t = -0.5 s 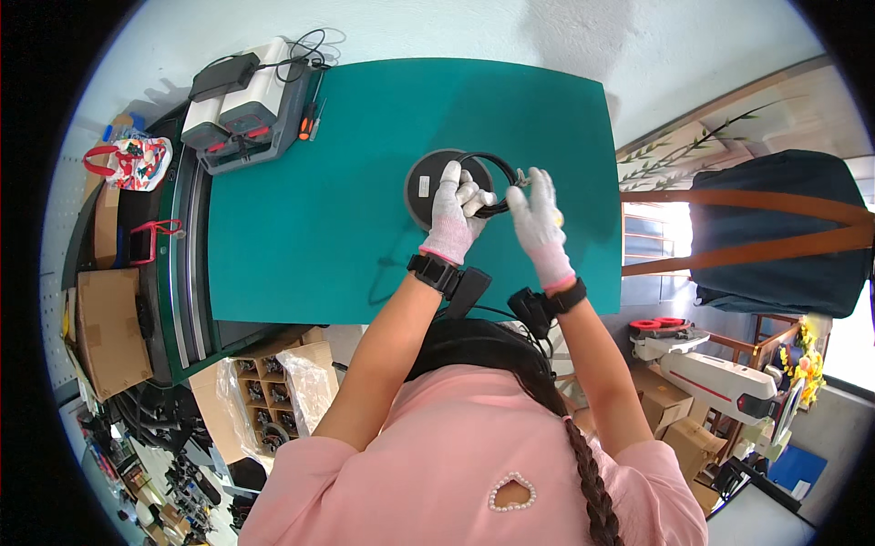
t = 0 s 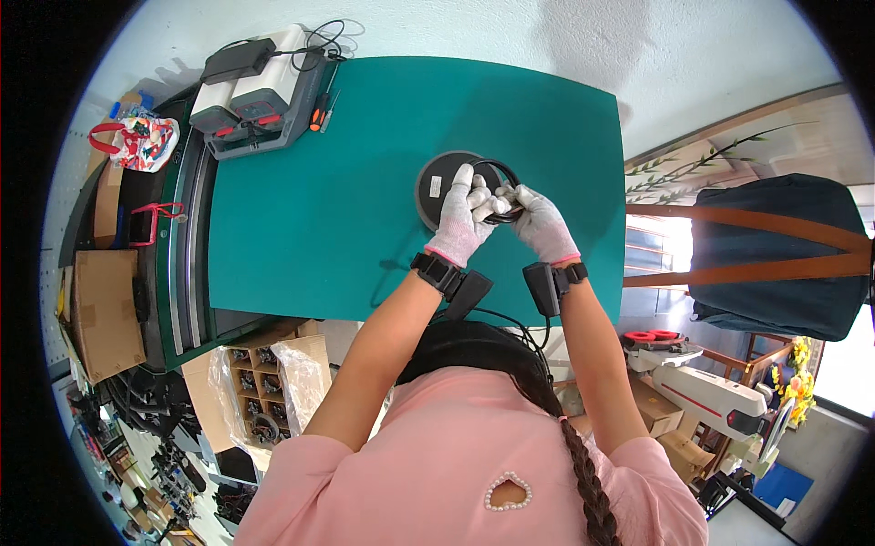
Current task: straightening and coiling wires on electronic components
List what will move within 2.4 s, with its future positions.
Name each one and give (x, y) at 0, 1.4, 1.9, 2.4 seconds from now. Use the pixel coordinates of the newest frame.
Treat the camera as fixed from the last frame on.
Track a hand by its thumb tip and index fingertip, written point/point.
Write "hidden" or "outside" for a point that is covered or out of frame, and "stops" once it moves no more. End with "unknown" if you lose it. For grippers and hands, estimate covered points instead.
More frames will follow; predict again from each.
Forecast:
round black hub motor with coiled cable: (459, 192) (461, 195) (463, 202) (405, 355)
left hand: (465, 165)/(477, 183) (459, 171)/(478, 170) (442, 185)/(456, 197) (386, 347)/(397, 369)
right hand: (521, 186)/(506, 183) (569, 214)/(553, 208) (638, 291)/(628, 282) (589, 285)/(580, 278)

